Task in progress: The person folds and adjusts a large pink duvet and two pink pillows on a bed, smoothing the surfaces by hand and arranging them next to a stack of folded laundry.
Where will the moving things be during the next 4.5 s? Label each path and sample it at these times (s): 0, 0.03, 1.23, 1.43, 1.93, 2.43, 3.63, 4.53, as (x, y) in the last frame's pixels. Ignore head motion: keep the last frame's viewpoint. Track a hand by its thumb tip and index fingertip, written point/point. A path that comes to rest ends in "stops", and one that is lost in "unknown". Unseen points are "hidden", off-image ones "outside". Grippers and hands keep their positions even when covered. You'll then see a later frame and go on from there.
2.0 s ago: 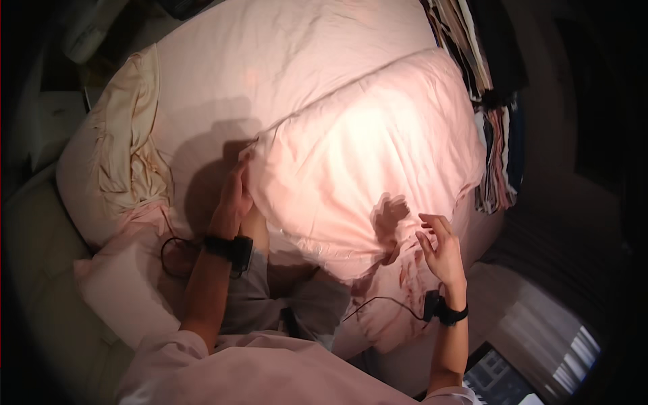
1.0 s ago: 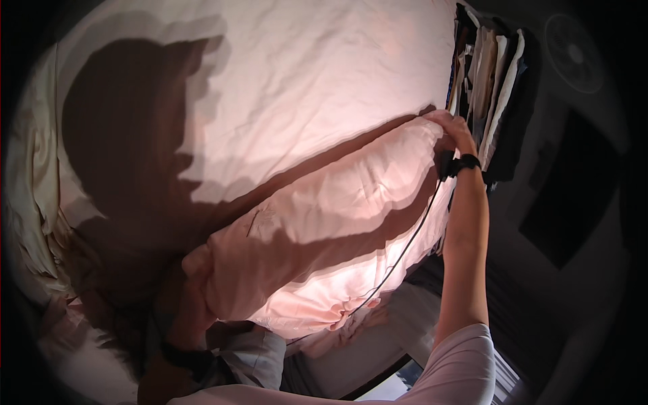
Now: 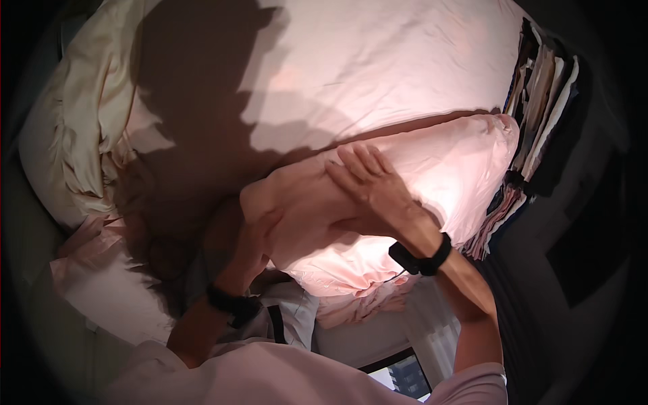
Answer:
large pink duvet: (370, 223) (367, 228) (379, 226) (376, 217) (388, 229) (396, 218) (402, 201) (404, 187)
left hand: (278, 211)/(280, 205) (277, 212)/(280, 207) (298, 215)/(302, 200) (332, 212)/(329, 176) (414, 167)/(411, 156) (421, 154)/(423, 139) (420, 158)/(423, 143) (471, 115)/(452, 97)
right hand: (351, 202)/(345, 154) (342, 214)/(338, 162) (420, 180)/(408, 153) (438, 178)/(426, 140) (446, 164)/(437, 139) (451, 152)/(447, 130) (481, 132)/(480, 117) (513, 158)/(517, 155)

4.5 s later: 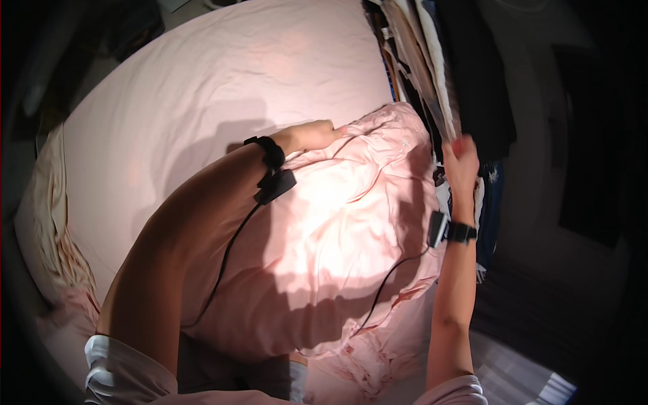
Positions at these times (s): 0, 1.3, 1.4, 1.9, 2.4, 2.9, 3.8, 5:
large pink duvet: (324, 248) (319, 249) (313, 251) (298, 279) (299, 282) (263, 282) (268, 284) (272, 292)
left hand: (352, 134)/(334, 130) (322, 162)/(326, 177) (323, 166)/(320, 180) (288, 195)/(286, 209) (196, 269)/(200, 270) (152, 294)/(146, 282) (173, 281)/(168, 264) (155, 264)/(159, 261)
right hand: (441, 152)/(447, 146) (407, 170)/(419, 168) (408, 172)/(421, 169) (290, 194)/(304, 183) (364, 156)/(380, 144) (321, 175)/(299, 150) (174, 321)/(164, 283) (174, 334)/(155, 311)

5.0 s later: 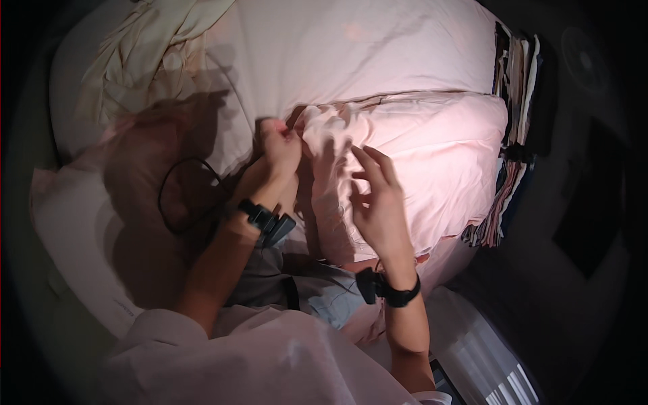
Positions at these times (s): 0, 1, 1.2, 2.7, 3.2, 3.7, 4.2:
large pink duvet: (410, 177) (420, 172) (416, 168) (412, 168) (418, 148) (436, 148) (437, 152)
left hand: (293, 121)/(294, 121) (297, 163)/(300, 157) (308, 151)/(306, 147) (470, 127)/(452, 131) (497, 116)/(492, 120) (461, 139)/(444, 121) (468, 135)/(472, 122)
right hand: (356, 185)/(353, 151) (507, 116)/(504, 120) (502, 106)/(500, 116) (506, 114)/(503, 117) stops

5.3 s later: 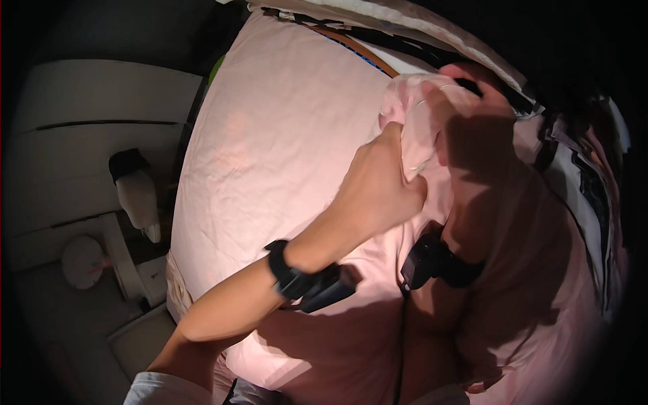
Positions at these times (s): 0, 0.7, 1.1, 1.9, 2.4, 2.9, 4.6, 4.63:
large pink duvet: (395, 263) (391, 276) (390, 282) (392, 252) (398, 248) (379, 282) outside outside
left hand: (408, 185)/(388, 144) (339, 297)/(323, 269) (304, 319)/(301, 298) (310, 180)/(321, 174) (329, 218)/(338, 212) (295, 272)/(285, 278) outside/(360, 404) outside
right hand: (414, 92)/(429, 75) (430, 77)/(441, 66) (445, 69)/(466, 57) (433, 85)/(451, 75) (433, 66)/(448, 59) (446, 75)/(463, 70) outside outside

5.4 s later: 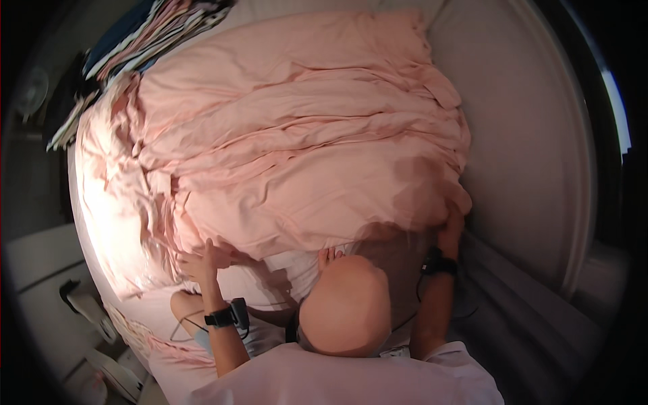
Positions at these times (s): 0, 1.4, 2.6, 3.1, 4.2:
large pink duvet: (278, 147) (261, 122) (177, 173) (187, 177) (179, 176)
left hand: (206, 238)/(195, 243) (406, 18)/(390, 9) (214, 245)/(204, 254) (227, 230)/(216, 231) (189, 210)/(184, 202)
right hand: (448, 205)/(448, 196) (446, 185)/(454, 178) (314, 134)/(316, 116) (307, 154)/(322, 131) (325, 190)/(335, 175)

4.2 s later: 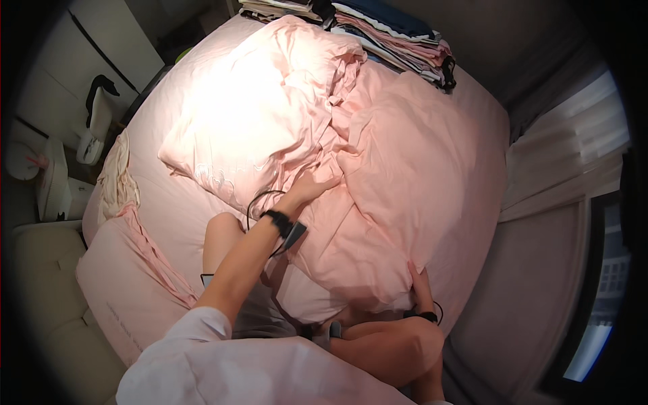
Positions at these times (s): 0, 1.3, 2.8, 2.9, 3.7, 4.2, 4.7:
large pink duvet: (329, 152) (336, 191) (342, 186) (345, 184) (357, 174) (349, 167) (356, 156)
left hand: (341, 186)/(326, 174) (345, 240)/(343, 224) (359, 303)/(367, 287) (355, 302)/(363, 287) (332, 253)/(333, 246) (312, 200)/(292, 178) (320, 173)/(320, 151)
right hand: (411, 264)/(415, 260) (396, 303)/(422, 262) (374, 339)/(395, 321) (371, 338)/(393, 321) (384, 288)/(399, 274) (382, 292)/(393, 276) (383, 295)/(393, 277)

